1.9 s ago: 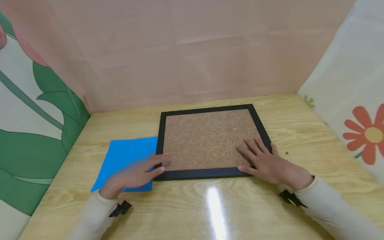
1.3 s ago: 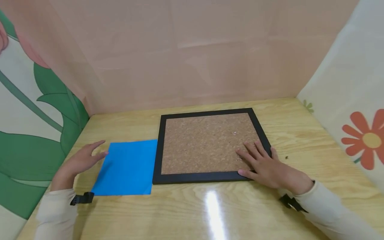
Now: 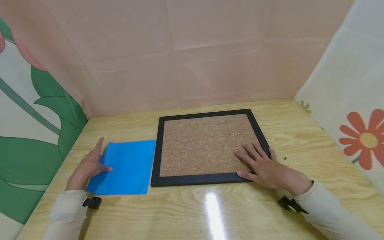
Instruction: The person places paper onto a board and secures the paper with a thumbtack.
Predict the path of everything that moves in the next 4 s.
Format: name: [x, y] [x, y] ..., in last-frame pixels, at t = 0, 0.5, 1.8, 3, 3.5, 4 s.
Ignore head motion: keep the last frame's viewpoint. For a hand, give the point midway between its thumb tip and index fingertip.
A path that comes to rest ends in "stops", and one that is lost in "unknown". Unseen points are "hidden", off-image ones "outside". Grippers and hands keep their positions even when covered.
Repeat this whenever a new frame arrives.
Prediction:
blue square paper: [124, 167] [123, 165] [115, 148] [132, 137] [161, 139] [191, 142]
left hand: [116, 153] [114, 158] [94, 145] [115, 134] [145, 135] [175, 139]

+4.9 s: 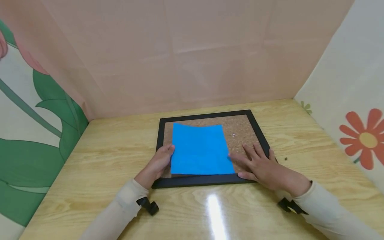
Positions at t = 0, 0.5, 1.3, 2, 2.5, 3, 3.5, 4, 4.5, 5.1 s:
left hand: [186, 145] [184, 144] [184, 145] [192, 168] unknown

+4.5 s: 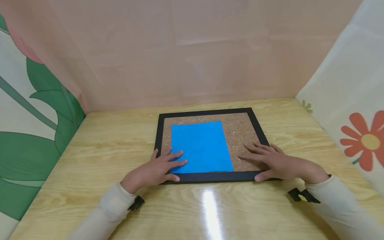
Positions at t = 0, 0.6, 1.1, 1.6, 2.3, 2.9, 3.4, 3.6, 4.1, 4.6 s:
small metal thumbtack: [286, 158] [286, 158] [286, 158] [285, 159] [284, 159] [278, 146] [282, 148] stops
right hand: [257, 167] [296, 162] [296, 163] [294, 162] [294, 158] [289, 147] [292, 147] stops

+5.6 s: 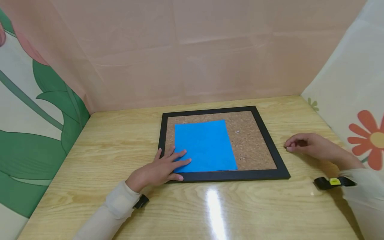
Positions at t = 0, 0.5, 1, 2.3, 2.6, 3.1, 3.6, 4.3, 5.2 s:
small metal thumbtack: [286, 148] [286, 148] [291, 139] [289, 138] [290, 138] [292, 138] [294, 137] [292, 137] [267, 137]
right hand: [297, 147] [298, 146] [301, 141] [302, 139] [302, 138] [304, 137] [304, 136] [303, 136] [276, 136]

